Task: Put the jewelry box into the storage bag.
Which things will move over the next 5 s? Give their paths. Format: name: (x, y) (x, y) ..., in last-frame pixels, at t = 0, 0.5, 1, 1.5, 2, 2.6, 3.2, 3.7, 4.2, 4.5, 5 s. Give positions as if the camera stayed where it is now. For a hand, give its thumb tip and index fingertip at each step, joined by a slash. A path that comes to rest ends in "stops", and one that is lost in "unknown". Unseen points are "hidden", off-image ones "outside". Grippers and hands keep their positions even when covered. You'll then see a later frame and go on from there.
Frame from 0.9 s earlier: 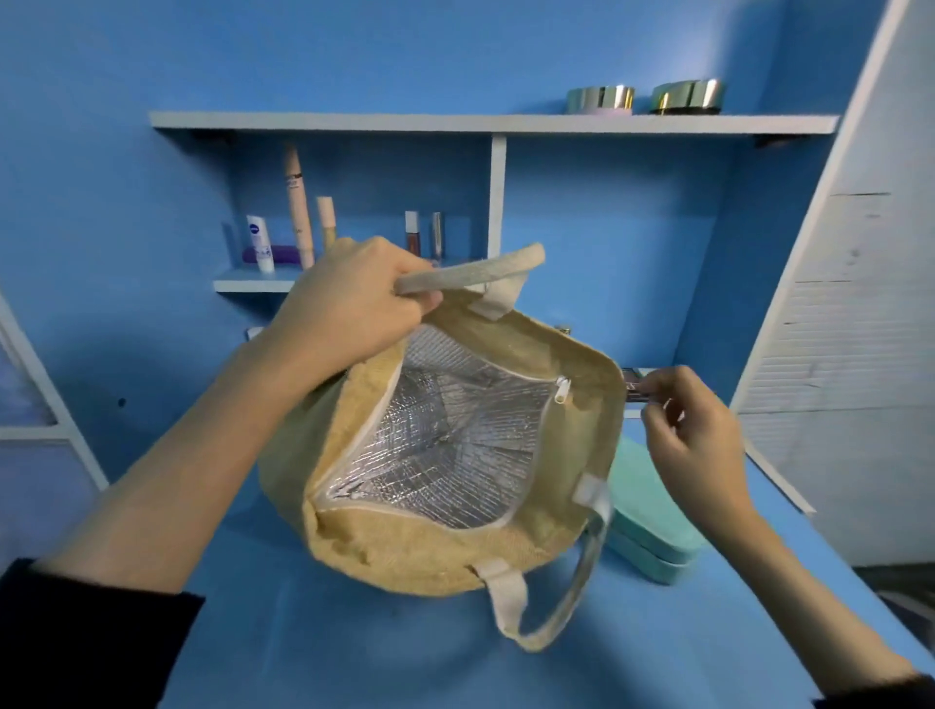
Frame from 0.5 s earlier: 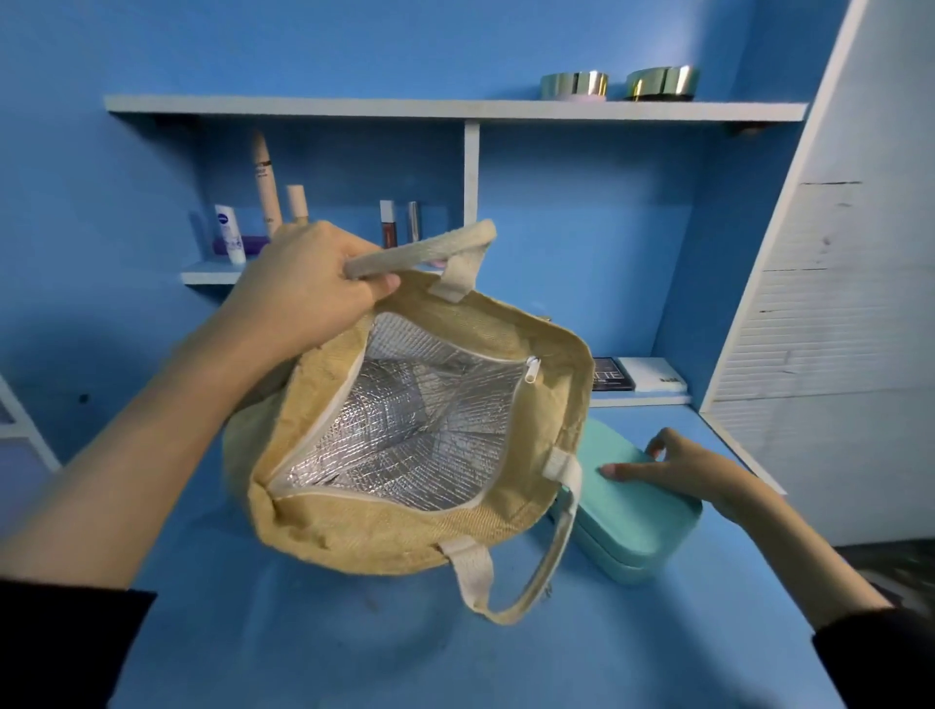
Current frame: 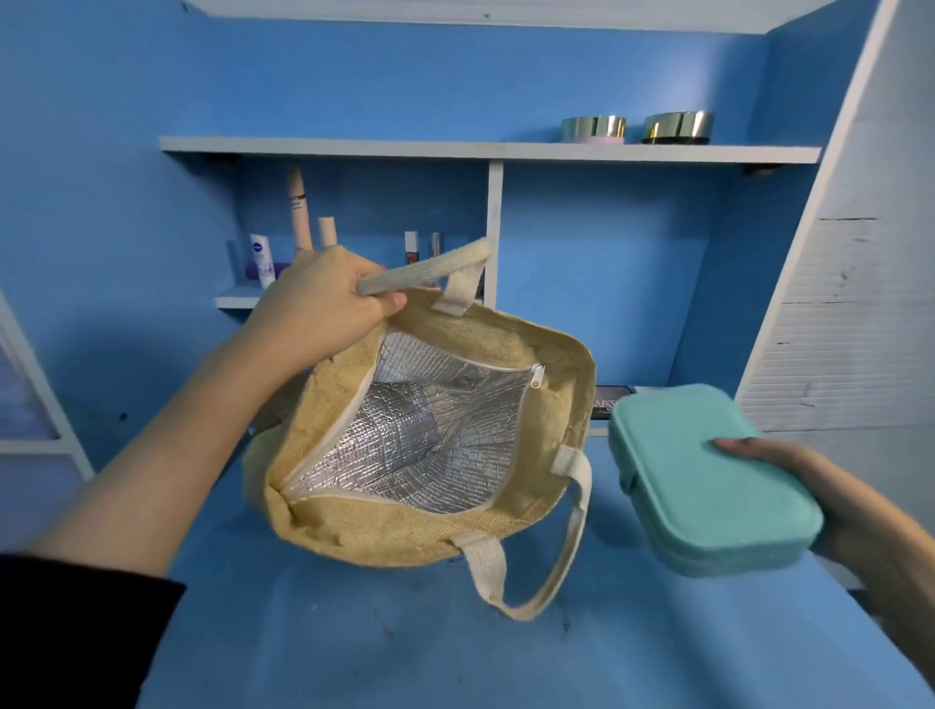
tan insulated tote bag: (427, 431) (407, 441) (446, 448) (438, 453) (445, 415) (455, 413) (468, 421) (514, 422) (504, 423) (588, 434) (782, 483)
mint green jewelry box: (608, 496) (544, 440) (413, 465) (409, 468) (409, 468) (409, 468) hidden hidden hidden hidden hidden
left hand: (406, 286)/(406, 299) (424, 289)/(431, 305) (420, 299)/(437, 328) (415, 286)/(419, 311) (410, 260)/(412, 222) (603, 367)/(587, 380) (520, 385)/(506, 400) (330, 320)/(323, 334) (364, 299)/(356, 302) (513, 437)/(474, 398) (694, 471)/(641, 444)

